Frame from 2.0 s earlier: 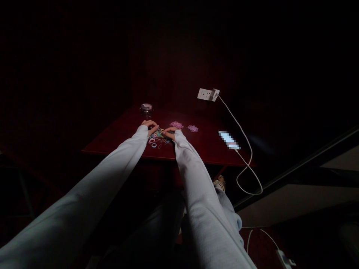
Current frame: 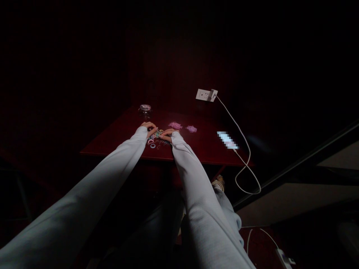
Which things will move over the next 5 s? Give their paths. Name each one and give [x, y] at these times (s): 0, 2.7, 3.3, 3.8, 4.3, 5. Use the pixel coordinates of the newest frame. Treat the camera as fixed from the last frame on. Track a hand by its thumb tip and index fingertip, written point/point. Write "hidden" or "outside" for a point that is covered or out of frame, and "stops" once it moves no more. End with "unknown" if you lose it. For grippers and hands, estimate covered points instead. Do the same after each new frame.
right hand: [156, 135]/[160, 136] [154, 127]/[157, 129] [153, 125]/[157, 128] [157, 124]/[159, 128] [159, 124]/[160, 127] [154, 127]/[154, 127]

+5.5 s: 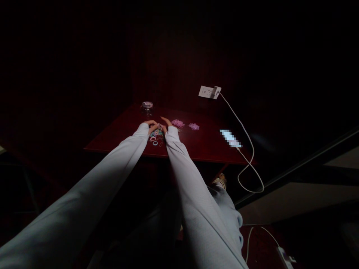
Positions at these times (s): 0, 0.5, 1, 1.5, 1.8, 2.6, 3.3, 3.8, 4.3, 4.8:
right hand: [160, 124]/[159, 118] [160, 124]/[159, 116] [160, 124]/[160, 118] [155, 125]/[157, 125] [158, 124]/[158, 128] [160, 126]/[160, 131] stops

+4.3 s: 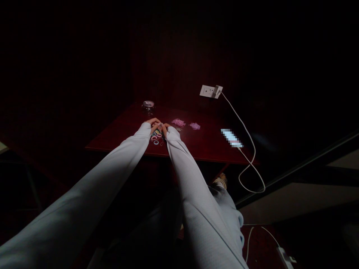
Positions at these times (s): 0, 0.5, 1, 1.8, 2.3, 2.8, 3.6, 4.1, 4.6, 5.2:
right hand: [160, 122]/[160, 130] [162, 121]/[161, 129] [161, 122]/[160, 129] [161, 120]/[161, 129] [163, 118]/[162, 129] [162, 121]/[162, 129] [156, 122]/[157, 120] [156, 123]/[157, 118] [156, 123]/[161, 126] [158, 120]/[163, 126]

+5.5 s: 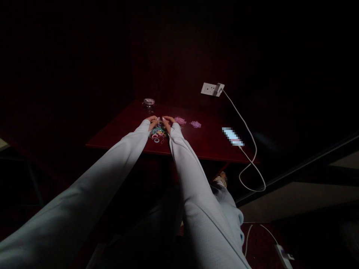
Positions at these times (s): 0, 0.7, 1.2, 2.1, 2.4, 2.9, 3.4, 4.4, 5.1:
small pale pink hair tie: hidden hidden hidden [163, 120] [163, 121] [164, 121] [187, 120] hidden hidden
right hand: [158, 117]/[160, 118] [158, 120]/[160, 122] [157, 117]/[161, 123] [159, 115]/[164, 123] [159, 116]/[163, 124] [160, 117]/[163, 124] [187, 117]/[185, 123] [175, 117]/[174, 121] [161, 122]/[165, 126]

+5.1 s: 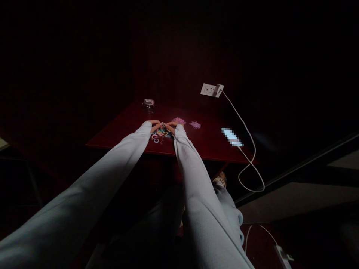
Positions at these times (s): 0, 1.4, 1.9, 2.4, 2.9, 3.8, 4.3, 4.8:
small pale hair tie: hidden hidden hidden hidden [162, 123] [163, 124] [166, 124] [185, 127]
right hand: [161, 122]/[165, 126] [188, 119]/[185, 123] [185, 124]/[183, 128] [183, 126]/[182, 129] [185, 120]/[181, 124] [163, 123]/[163, 124] [168, 121]/[168, 123] [185, 125]/[184, 128]

